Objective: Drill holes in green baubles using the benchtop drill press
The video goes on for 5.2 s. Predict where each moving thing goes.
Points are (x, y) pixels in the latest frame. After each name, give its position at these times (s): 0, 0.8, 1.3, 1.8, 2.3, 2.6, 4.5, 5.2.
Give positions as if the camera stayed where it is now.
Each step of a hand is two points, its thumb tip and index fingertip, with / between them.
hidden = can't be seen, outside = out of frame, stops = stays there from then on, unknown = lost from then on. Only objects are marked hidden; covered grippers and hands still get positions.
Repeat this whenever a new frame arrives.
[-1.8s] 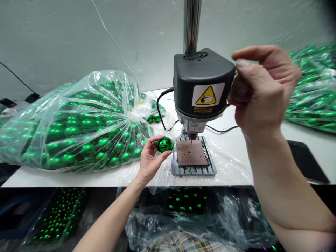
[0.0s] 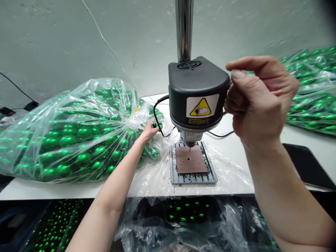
drill press feed lever: (226, 112) (229, 117) (230, 117) (229, 117) (229, 117) (230, 118) (227, 134) (228, 118)
green bauble: (157, 125) (175, 156) (184, 150) (190, 152) (190, 151) (190, 153) (191, 156) (199, 203)
left hand: (163, 125)/(162, 122) (170, 149)/(171, 148) (188, 153)/(179, 145) (195, 157)/(187, 146) (193, 155)/(189, 145) (194, 159)/(190, 149) (197, 163)/(188, 151) (203, 214)/(207, 207)
right hand: (230, 75)/(232, 69) (232, 69)/(234, 72) (233, 71)/(234, 72) (236, 71)/(233, 74) (234, 71)/(235, 72) (237, 72)/(237, 73) (232, 156)/(230, 148) (234, 68)/(235, 71)

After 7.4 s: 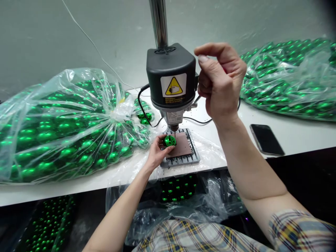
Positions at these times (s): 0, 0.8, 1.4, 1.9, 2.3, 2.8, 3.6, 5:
drill press feed lever: (198, 98) (198, 101) (196, 109) (197, 100) (198, 95) (196, 95) (197, 95) (197, 98)
green bauble: (170, 141) (175, 141) (176, 142) (175, 142) (173, 149) hidden hidden hidden
green bauble: hidden hidden hidden hidden hidden hidden (160, 136) (178, 142)
left hand: (174, 146)/(167, 135) (181, 148)/(175, 135) (181, 148)/(175, 135) (181, 149)/(175, 135) (181, 158)/(175, 145) (145, 123)/(147, 121) (161, 137)/(159, 128) (182, 148)/(177, 137)
right hand: (196, 53)/(198, 57) (199, 65)/(198, 66) (208, 104)/(207, 100) unknown

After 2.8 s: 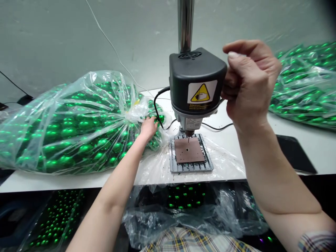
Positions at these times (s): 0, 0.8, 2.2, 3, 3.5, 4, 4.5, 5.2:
drill press feed lever: (222, 100) (223, 101) (223, 104) (224, 103) (224, 104) (223, 103) (223, 104) (223, 117)
green bauble: hidden (173, 139) (191, 147) (189, 146) (186, 144) (189, 146) stops
left hand: (157, 125)/(159, 122) (175, 141)/(172, 131) (196, 153)/(190, 142) (193, 152)/(186, 140) (189, 146)/(186, 138) (190, 150)/(188, 140) (193, 152)/(187, 139) (193, 152)/(187, 139)
right hand: (224, 57)/(228, 51) (230, 56)/(229, 54) (232, 56)/(232, 58) (234, 56)/(231, 59) (232, 56)/(230, 59) (233, 57)/(231, 59) (232, 57)/(231, 59) (235, 118)/(233, 112)

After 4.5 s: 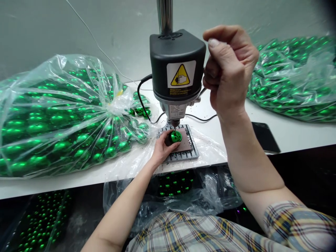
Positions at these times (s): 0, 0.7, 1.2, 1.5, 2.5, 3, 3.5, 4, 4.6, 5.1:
drill press feed lever: (203, 91) (203, 103) (204, 96) (205, 92) (203, 86) (204, 88) (204, 88) (204, 88) (204, 88) (204, 98)
green bauble: hidden hidden hidden hidden (139, 110) (172, 138) (175, 133) (175, 134) (177, 137) (175, 138)
left hand: (180, 143)/(174, 131) (180, 143)/(174, 131) (180, 143)/(174, 131) (179, 143)/(173, 132) (145, 115)/(143, 108) (175, 142)/(167, 134) (175, 137)/(171, 128) (174, 136)/(171, 129) (180, 142)/(174, 131) (180, 142)/(174, 131)
right hand: (209, 39)/(208, 41) (213, 104)/(211, 98) unknown

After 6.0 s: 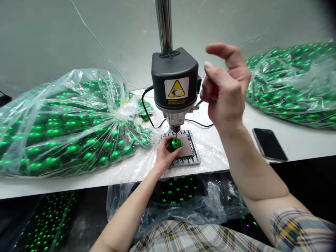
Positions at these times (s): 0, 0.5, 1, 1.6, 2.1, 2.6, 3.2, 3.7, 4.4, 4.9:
drill press feed lever: (201, 102) (198, 98) (199, 98) (201, 99) (202, 100) (201, 103) (200, 110) (201, 113) (199, 100) (197, 97)
green bauble: (176, 143) (175, 204) hidden hidden hidden hidden hidden hidden hidden hidden
green bauble: hidden hidden (145, 119) (166, 142) (176, 143) (177, 143) (178, 143) (177, 143) (182, 187) hidden
left hand: (181, 148)/(174, 139) (147, 124)/(148, 124) (151, 121)/(148, 115) (171, 147)/(164, 137) (181, 148)/(178, 136) (183, 148)/(177, 135) (183, 148)/(177, 136) (183, 149)/(177, 136) (184, 198)/(184, 177) unknown
right hand: (205, 66)/(205, 59) (203, 64)/(201, 56) (203, 63)/(200, 58) (203, 56)/(201, 59) (203, 53)/(202, 59) (208, 61)/(202, 68) (211, 102)/(209, 99) (205, 129)/(197, 122) (203, 63)/(203, 57) (201, 63)/(200, 57)

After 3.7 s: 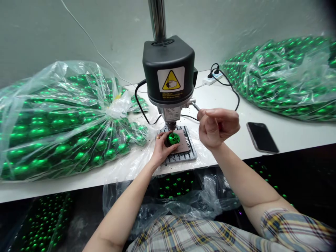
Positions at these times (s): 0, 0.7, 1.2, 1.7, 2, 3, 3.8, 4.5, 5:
drill press feed lever: (197, 108) (195, 94) (193, 91) (193, 90) (193, 93) (198, 93) (198, 93) (197, 100) (197, 103)
green bauble: (173, 139) (178, 184) hidden hidden hidden hidden hidden hidden hidden
green bauble: hidden hidden hidden hidden (140, 134) (169, 140) (169, 138) (173, 140) (173, 139)
left hand: (178, 145)/(172, 132) (181, 194)/(180, 174) unknown
right hand: (201, 124)/(193, 118) (199, 53)/(198, 45) (196, 52)/(195, 45) (196, 55)/(193, 45) (199, 53)/(195, 47) (197, 44)/(197, 48) (200, 44)/(198, 48) (202, 64)/(198, 67) unknown

